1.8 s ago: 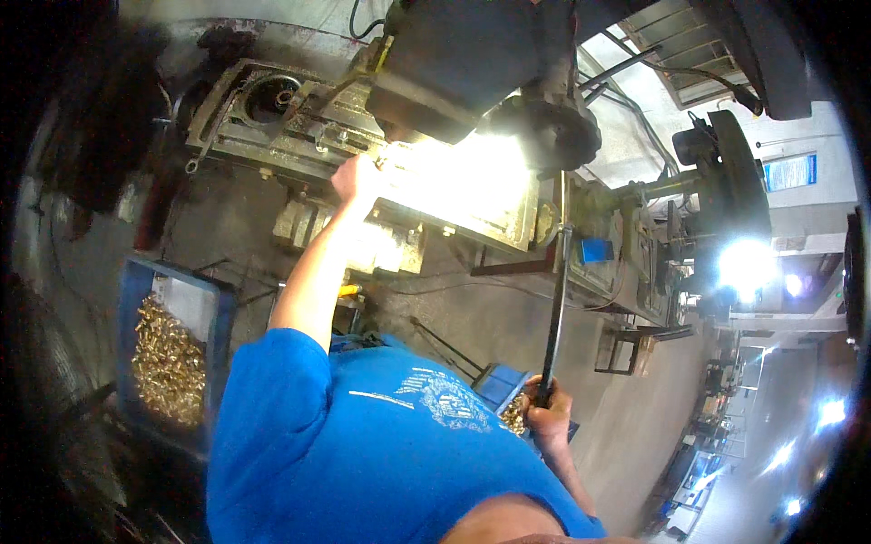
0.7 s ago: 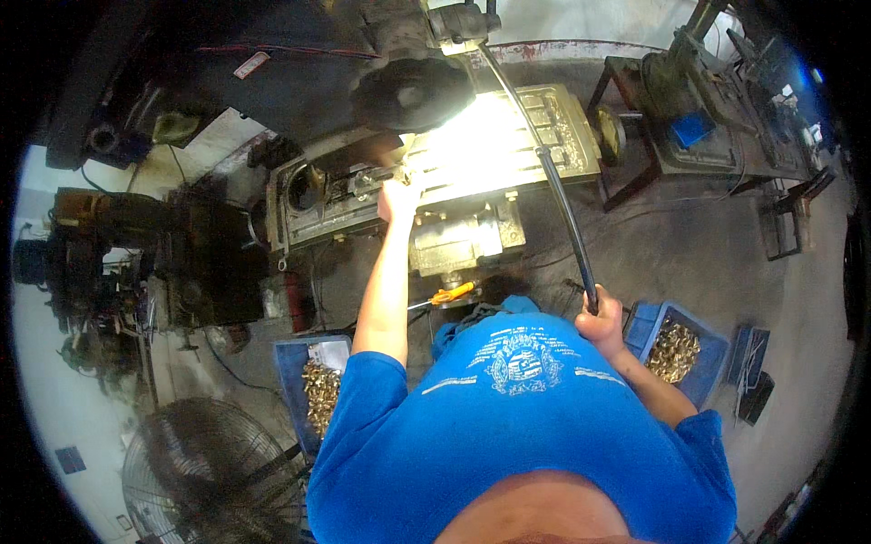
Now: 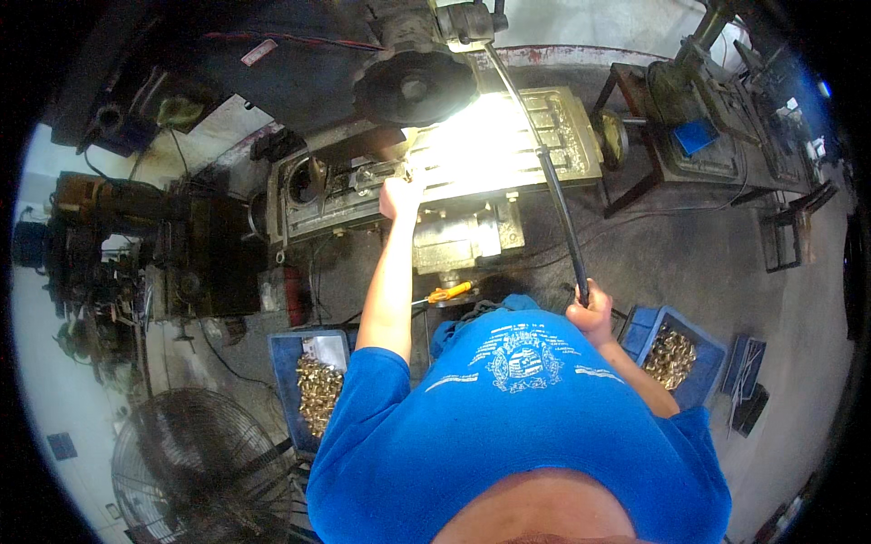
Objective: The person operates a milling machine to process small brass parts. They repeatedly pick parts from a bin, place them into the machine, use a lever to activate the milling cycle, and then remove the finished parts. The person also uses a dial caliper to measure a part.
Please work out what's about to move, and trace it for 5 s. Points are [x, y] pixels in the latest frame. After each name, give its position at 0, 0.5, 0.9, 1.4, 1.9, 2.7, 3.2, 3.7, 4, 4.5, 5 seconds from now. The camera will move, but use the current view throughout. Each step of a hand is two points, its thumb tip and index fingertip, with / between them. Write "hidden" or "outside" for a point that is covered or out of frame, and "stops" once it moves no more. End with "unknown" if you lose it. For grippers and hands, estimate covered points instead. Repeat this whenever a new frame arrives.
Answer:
long black-handled feed lever: [551, 174] [550, 171] [548, 170] [549, 169] [548, 168] [547, 167] [546, 167] [545, 167] [544, 166] [544, 164] outside
right hand: [572, 306]/[580, 302] [569, 299]/[577, 296] [568, 296]/[577, 294] [569, 296]/[578, 293] [568, 293]/[574, 291] [569, 293]/[576, 292] [567, 292]/[575, 290] [566, 291]/[574, 288] [566, 290]/[574, 287] [565, 289]/[570, 285] [712, 388]/[682, 336]

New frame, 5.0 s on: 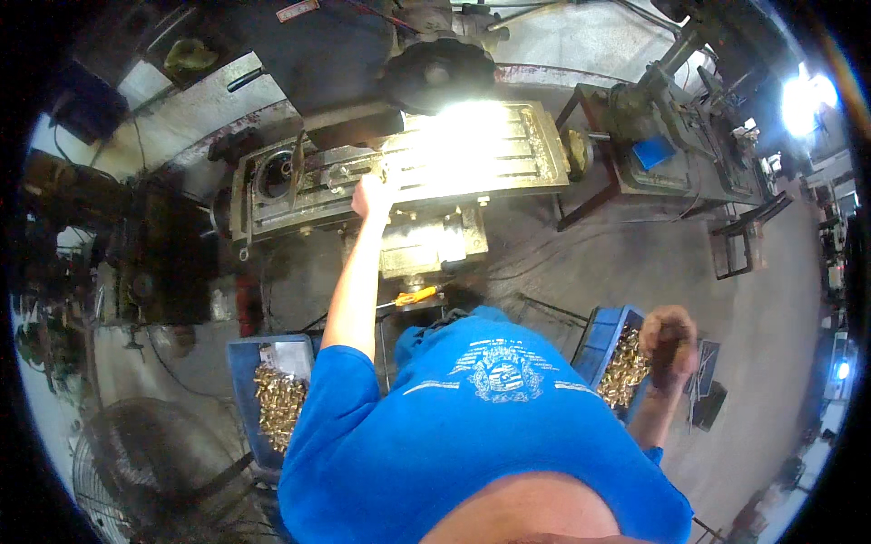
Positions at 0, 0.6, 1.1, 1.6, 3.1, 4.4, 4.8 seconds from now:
small brass fitting: [380, 171] [460, 223] [536, 278] hidden hidden hidden hidden
yellow air blow gun: [415, 295] [415, 295] [414, 295] [413, 296] [431, 285] [412, 291] [412, 291]
left hand: [398, 169]/[383, 190] [411, 171]/[402, 172] [533, 283]/[532, 272] [399, 302]/[394, 289] [416, 290]/[416, 279] [279, 340]/[275, 348] [272, 354]/[268, 363]
right hand: [694, 357]/[658, 318] [595, 335]/[578, 323] [542, 297]/[534, 273] [622, 373]/[624, 369] [468, 299]/[450, 276] [511, 300]/[498, 287] [513, 303]/[498, 290]

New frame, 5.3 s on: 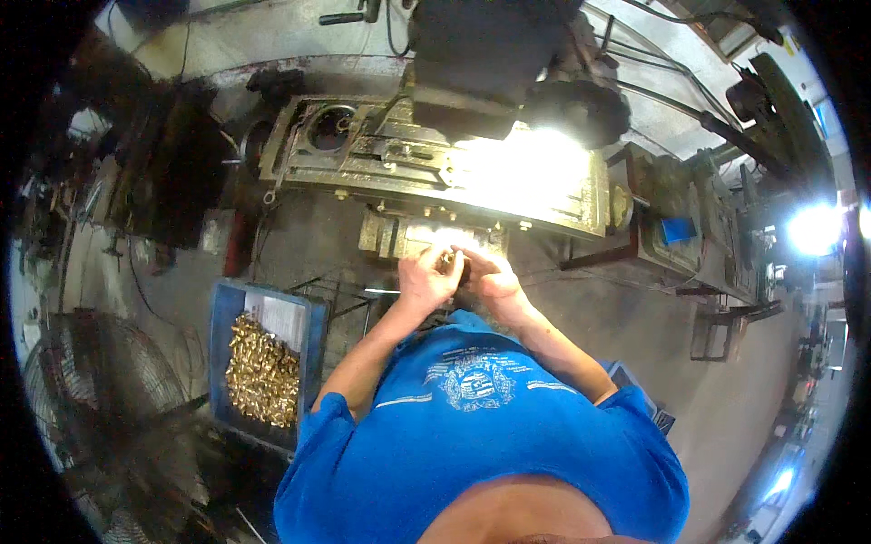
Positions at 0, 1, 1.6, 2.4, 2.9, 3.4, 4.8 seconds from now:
long black-handled feed lever: [735, 136] [735, 136] [735, 136] [615, 259] [602, 253] [593, 245] [576, 217]
small brass fitting: [446, 260] [442, 162] [440, 170] [445, 170] [443, 165] [441, 166] [433, 165]
left hand: [455, 254]/[449, 253] [452, 171]/[449, 171] [453, 176]/[431, 181] [455, 175]/[436, 183] [455, 170]/[432, 181] stops
right hand: [479, 287]/[455, 247] [559, 334]/[552, 315] [757, 373]/[785, 335] [590, 378]/[593, 364] [574, 362]/[579, 355] [564, 349]/[570, 345] [554, 332]/[556, 334]

